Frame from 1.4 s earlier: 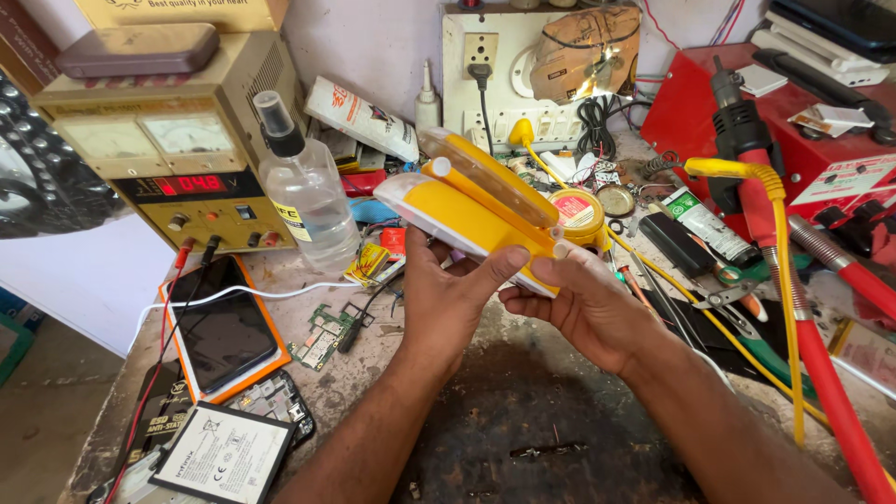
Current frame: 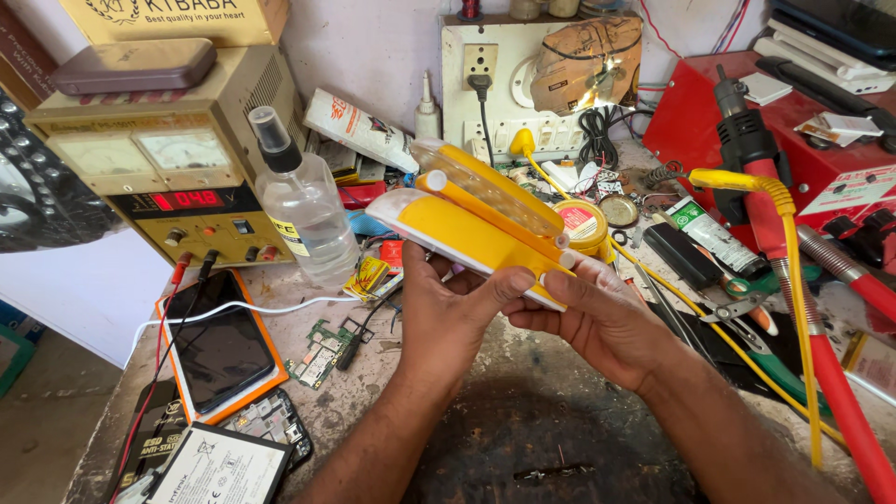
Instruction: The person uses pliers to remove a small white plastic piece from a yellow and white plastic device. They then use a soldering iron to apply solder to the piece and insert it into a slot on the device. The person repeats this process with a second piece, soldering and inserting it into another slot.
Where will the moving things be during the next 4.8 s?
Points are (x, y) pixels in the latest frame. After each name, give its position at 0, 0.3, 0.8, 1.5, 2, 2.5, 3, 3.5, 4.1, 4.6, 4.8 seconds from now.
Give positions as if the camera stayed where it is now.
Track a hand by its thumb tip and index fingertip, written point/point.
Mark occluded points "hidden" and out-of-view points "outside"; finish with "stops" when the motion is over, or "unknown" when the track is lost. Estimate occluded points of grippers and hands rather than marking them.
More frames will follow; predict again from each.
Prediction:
yellow and white folding plastic lamp: (473, 224) (470, 220) (475, 223) (477, 234) (479, 234) (458, 224) (466, 229) (464, 223) (460, 215) (463, 219) (450, 212)
small white plastic switch cap: (545, 279) (546, 279) (551, 284) (570, 295) (571, 296) (551, 267) (554, 274) (568, 268) (585, 261) (595, 270) (602, 265)
left hand: (522, 272)/(457, 217) (519, 272)/(452, 215) (536, 300)/(490, 215) (529, 332)/(517, 266) (527, 326)/(512, 257) (523, 293)/(497, 239) (538, 304)/(517, 245) (540, 295)/(514, 238) (509, 274)/(465, 211) (492, 269)/(461, 211) (492, 254)/(449, 204)
right hand: (555, 271)/(520, 252) (565, 265)/(523, 248) (569, 281)/(544, 230) (567, 305)/(561, 218) (573, 315)/(562, 217) (550, 299)/(570, 255) (558, 282)/(576, 263) (562, 290)/(565, 267) (609, 261)/(595, 239) (610, 270)/(601, 254) (629, 273)/(606, 253)

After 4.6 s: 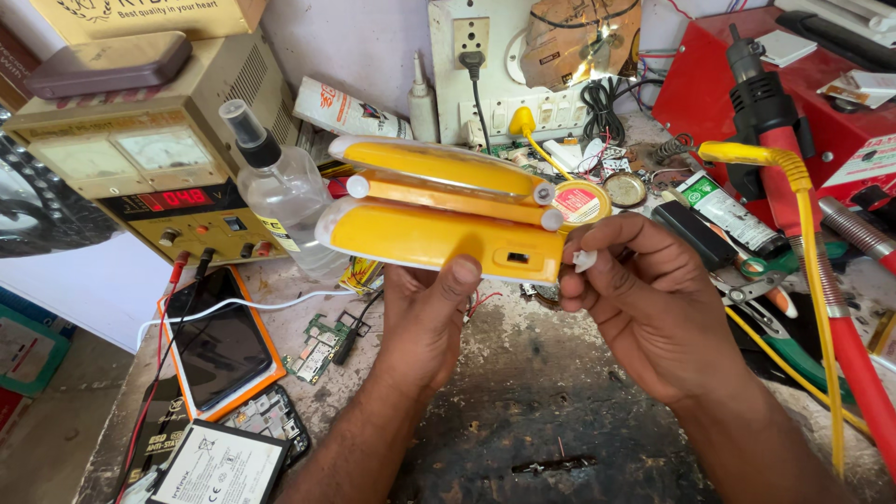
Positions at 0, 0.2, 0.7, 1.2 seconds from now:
yellow and white folding plastic lamp: (441, 210) (429, 203) (482, 258) (485, 290)
small white plastic switch cap: (584, 260) (592, 254) (586, 267) (580, 280)
left hand: (471, 263)/(442, 201) (472, 247)/(430, 194) (485, 241)/(442, 225) (519, 286)/(451, 243)
right hand: (600, 260)/(591, 243) (621, 262)/(596, 242) (611, 270)/(584, 243) (610, 281)/(586, 251)

